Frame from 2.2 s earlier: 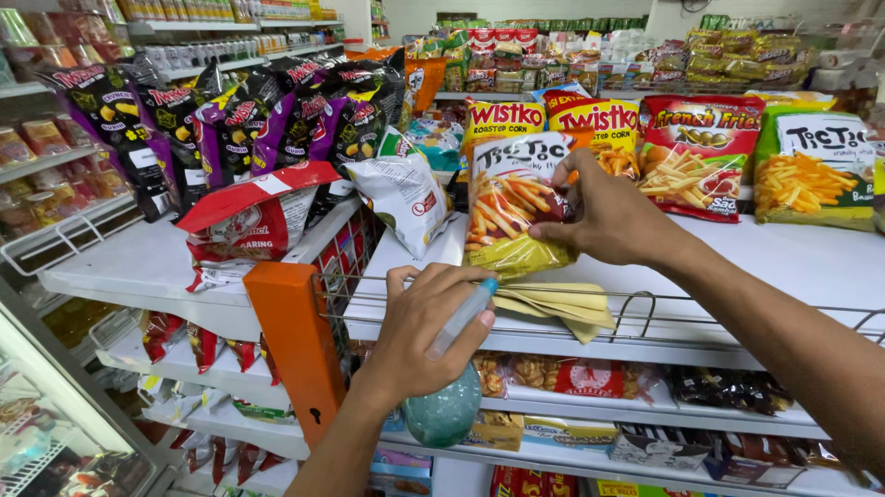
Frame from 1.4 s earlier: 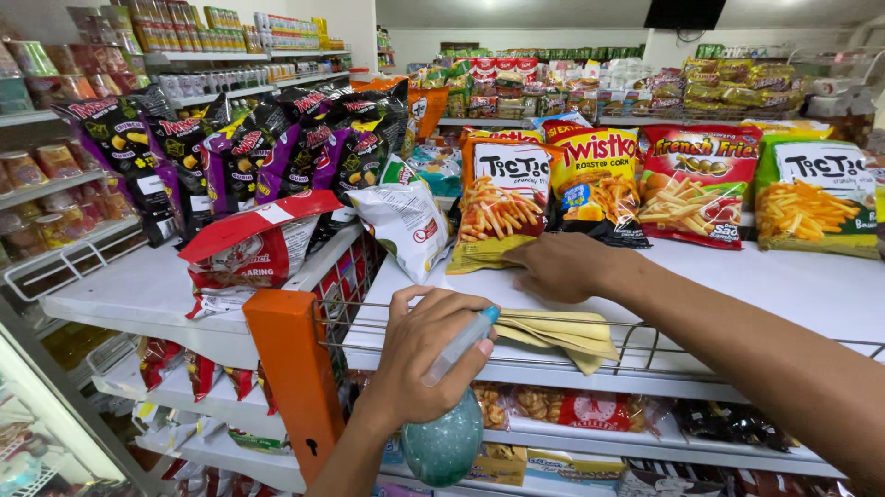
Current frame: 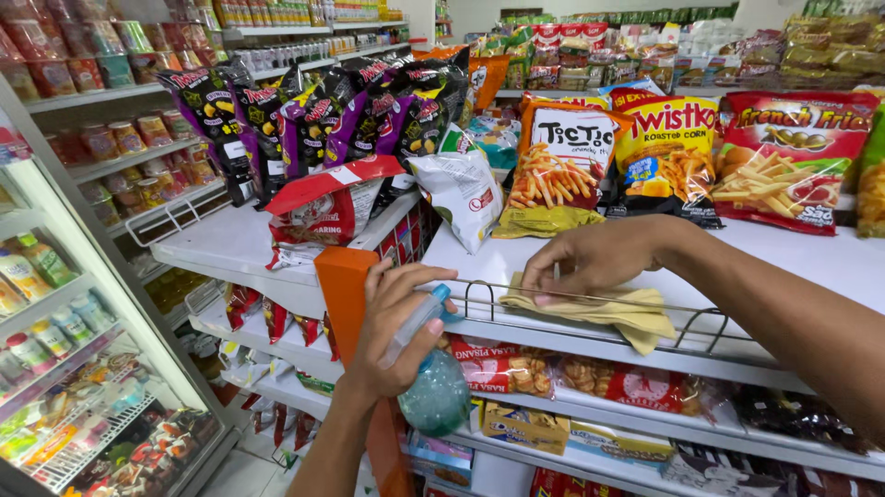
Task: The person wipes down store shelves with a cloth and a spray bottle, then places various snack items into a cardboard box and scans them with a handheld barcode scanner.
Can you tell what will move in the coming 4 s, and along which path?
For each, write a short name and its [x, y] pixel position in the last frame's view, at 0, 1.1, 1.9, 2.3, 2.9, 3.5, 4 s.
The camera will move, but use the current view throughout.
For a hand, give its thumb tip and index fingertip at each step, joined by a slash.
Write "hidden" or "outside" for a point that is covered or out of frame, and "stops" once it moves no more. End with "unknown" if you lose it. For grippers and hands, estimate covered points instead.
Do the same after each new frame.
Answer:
yellow cleaning cloth: [597, 308] [503, 292] [567, 285] [558, 298] [652, 313] [794, 312] [863, 309]
teal spray bottle: [431, 373] [416, 378] [424, 374] [426, 373] [572, 407] [656, 413] [661, 415]
left hand: [438, 324]/[449, 314] [423, 334]/[440, 322] [434, 329]/[447, 320] [433, 326]/[445, 318] [614, 366]/[608, 347] [699, 357]/[691, 335] [712, 337]/[702, 328]
right hand: [538, 308]/[533, 307] [458, 293]/[438, 276] [527, 279]/[505, 267] [536, 308]/[522, 291] [591, 304]/[574, 301] [725, 291]/[724, 283] [787, 303]/[757, 287]

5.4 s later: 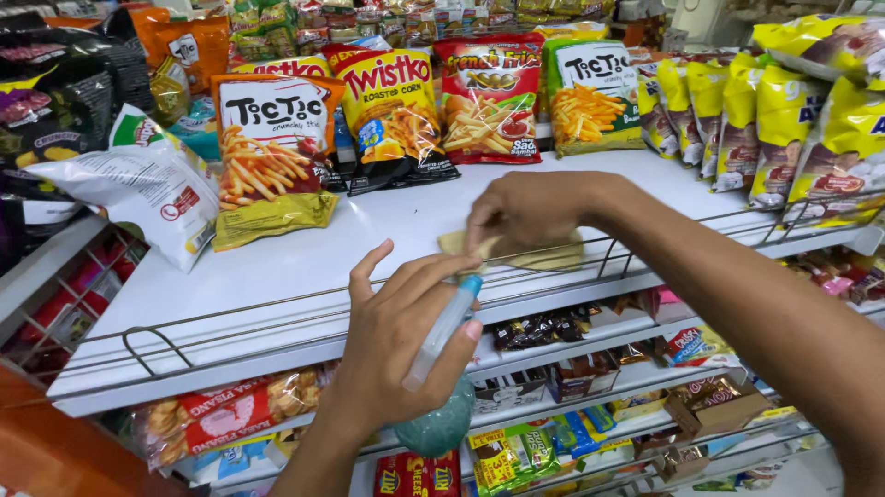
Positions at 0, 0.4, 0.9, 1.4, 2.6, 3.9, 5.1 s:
yellow cleaning cloth: [523, 254] [588, 229] [567, 244] [569, 245] [631, 203] [667, 188] [613, 216]
teal spray bottle: [437, 391] [454, 376] [446, 372] [519, 360] [528, 403] [542, 402] [525, 358]
left hand: [471, 331]/[470, 306] [495, 314]/[487, 287] [476, 309]/[474, 287] [572, 293]/[561, 260] [564, 314]/[542, 335] [590, 275]/[561, 305] [574, 313]/[557, 279]
right hand: [498, 259]/[479, 250] [561, 215]/[553, 208] [567, 247]/[551, 237] [547, 229]/[536, 219] [613, 194]/[600, 174] [657, 161]/[654, 142] [588, 210]/[583, 198]

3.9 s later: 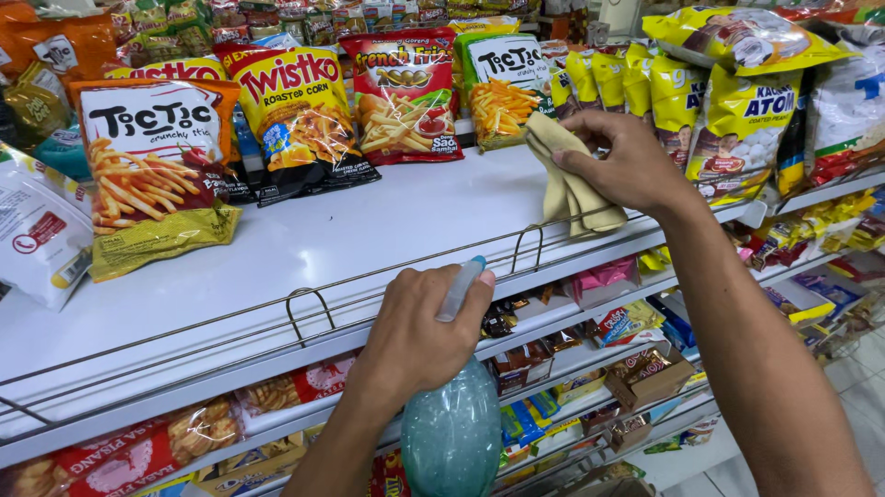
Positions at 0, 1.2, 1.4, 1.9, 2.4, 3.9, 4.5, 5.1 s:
yellow cleaning cloth: [570, 182] [528, 211] [453, 235] [529, 210] [570, 178] [396, 211] [13, 451] [44, 464]
teal spray bottle: [452, 407] [432, 364] [425, 358] [426, 353] [421, 361] [317, 482] outside outside
left hand: [491, 274]/[469, 306] [477, 314]/[461, 281] [470, 311]/[457, 273] [472, 311]/[463, 272] [468, 316]/[457, 280] [305, 457]/[329, 415] outside outside
right hand: [558, 157]/[555, 139] [504, 207]/[500, 195] [463, 239]/[434, 229] [520, 213]/[524, 204] [582, 187]/[586, 176] [427, 221]/[394, 189] [67, 475]/outside [104, 484]/outside

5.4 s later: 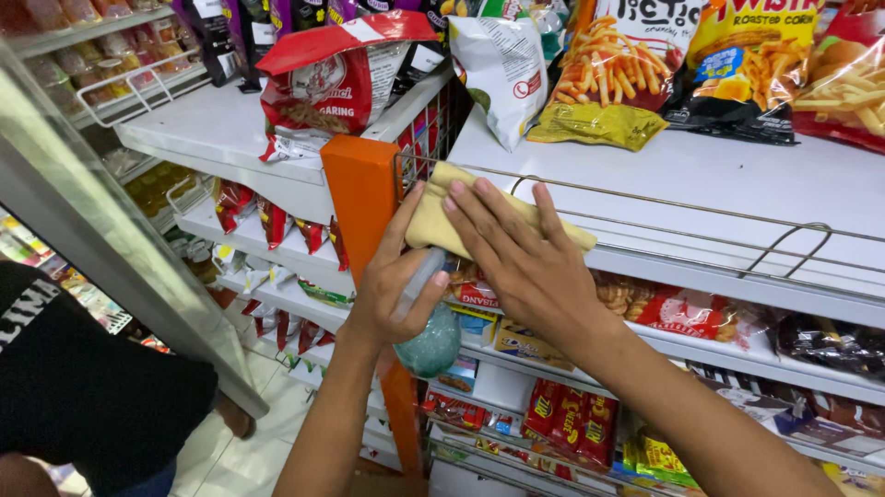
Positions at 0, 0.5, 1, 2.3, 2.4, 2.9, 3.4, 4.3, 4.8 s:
yellow cleaning cloth: [477, 218] [543, 232] [520, 252] [688, 276] [764, 288] [884, 277] outside outside outside
teal spray bottle: [426, 326] [430, 327] [383, 328] [455, 351] [470, 357] [531, 361] [599, 355] [864, 441] outside
left hand: [440, 272]/[447, 249] [447, 280]/[450, 266] [397, 276]/[412, 267] [488, 313]/[487, 300] [510, 321]/[506, 310] [571, 320]/[564, 302] [643, 315]/[640, 292] outside outside
right hand: [490, 257]/[458, 203] [534, 264]/[533, 214] [525, 278]/[483, 239] [694, 308]/[704, 267] [749, 318]/[782, 285] [831, 290]/outside [861, 273]/outside outside outside

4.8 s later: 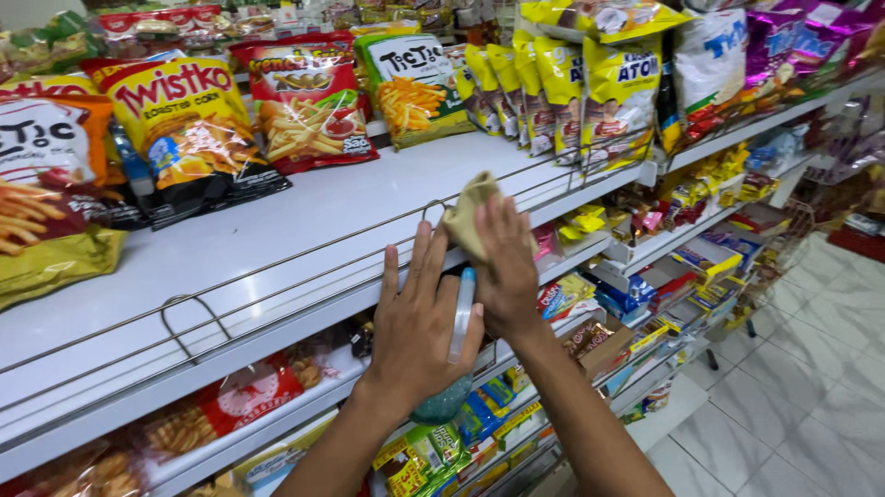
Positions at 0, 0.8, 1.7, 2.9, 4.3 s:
yellow cleaning cloth: [473, 215] [650, 140] [576, 191] [442, 227] [257, 382]
teal spray bottle: [445, 376] [525, 339] [530, 336] [345, 440] outside
left hand: [477, 311]/[454, 288] [551, 271]/[533, 258] [554, 271]/[538, 255] [361, 384]/[347, 368] outside/[214, 480]
right hand: [494, 245]/[492, 203] [638, 164]/[656, 131] [589, 223]/[597, 182] [445, 260]/[452, 221] [281, 409]/[222, 400]

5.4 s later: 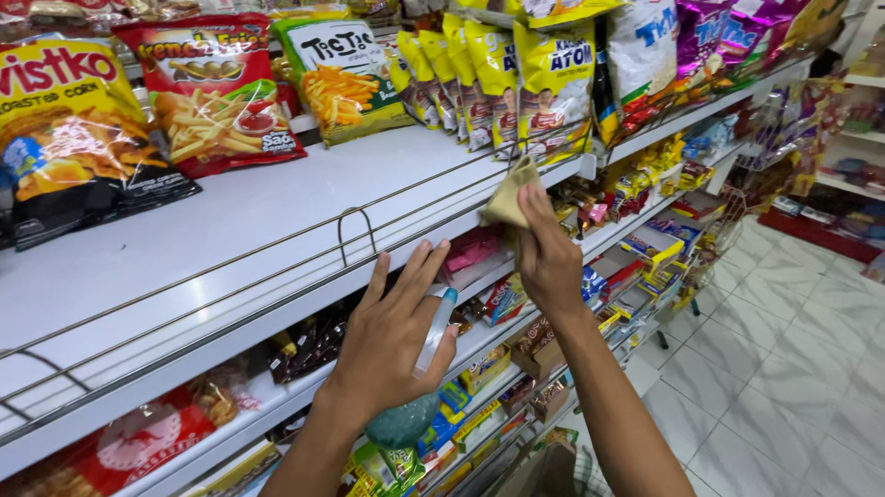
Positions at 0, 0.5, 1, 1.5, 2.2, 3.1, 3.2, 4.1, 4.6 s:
yellow cleaning cloth: [513, 195] [541, 183] [375, 272] [136, 420] outside [123, 346] [197, 313] [494, 172] [479, 182]
teal spray bottle: [407, 399] [421, 386] [320, 485] outside outside outside outside [399, 393] [375, 412]
left hand: [448, 333]/[436, 311] [460, 322]/[448, 297] [349, 409]/[340, 386] outside outside outside/[118, 463] [214, 455]/[193, 420] [424, 331]/[406, 306] [398, 351]/[381, 318]
right hand: [522, 226]/[523, 191] [538, 210]/[547, 180] [386, 311]/[379, 270] [166, 457]/[122, 424] outside [155, 381]/[90, 358] [224, 342]/[177, 317] [508, 195]/[509, 159] [477, 212]/[488, 176]

